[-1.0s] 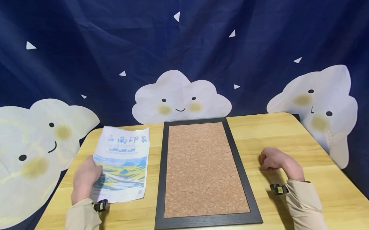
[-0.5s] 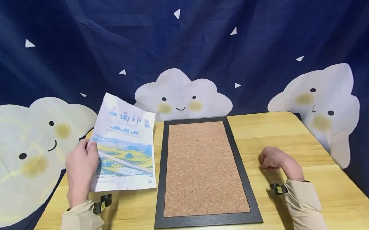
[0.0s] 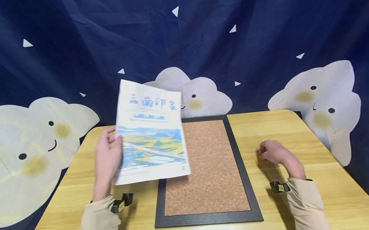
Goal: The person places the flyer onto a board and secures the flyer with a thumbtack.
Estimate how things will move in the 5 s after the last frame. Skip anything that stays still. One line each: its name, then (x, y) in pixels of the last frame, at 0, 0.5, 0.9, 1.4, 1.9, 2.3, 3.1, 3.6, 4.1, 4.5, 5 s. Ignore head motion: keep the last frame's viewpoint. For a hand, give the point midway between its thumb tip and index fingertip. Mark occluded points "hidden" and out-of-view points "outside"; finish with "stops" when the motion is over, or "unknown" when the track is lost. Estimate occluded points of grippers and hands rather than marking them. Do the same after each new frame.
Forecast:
printed landscape flyer: (163, 150) (199, 155) (204, 162) stops
small thumbtack: hidden hidden hidden (244, 133) (230, 125) (219, 127) (201, 130) (195, 132) stops
right hand: (262, 157) (262, 154) (259, 148) (244, 131) (231, 123) (219, 124) (200, 127) (194, 131) stops

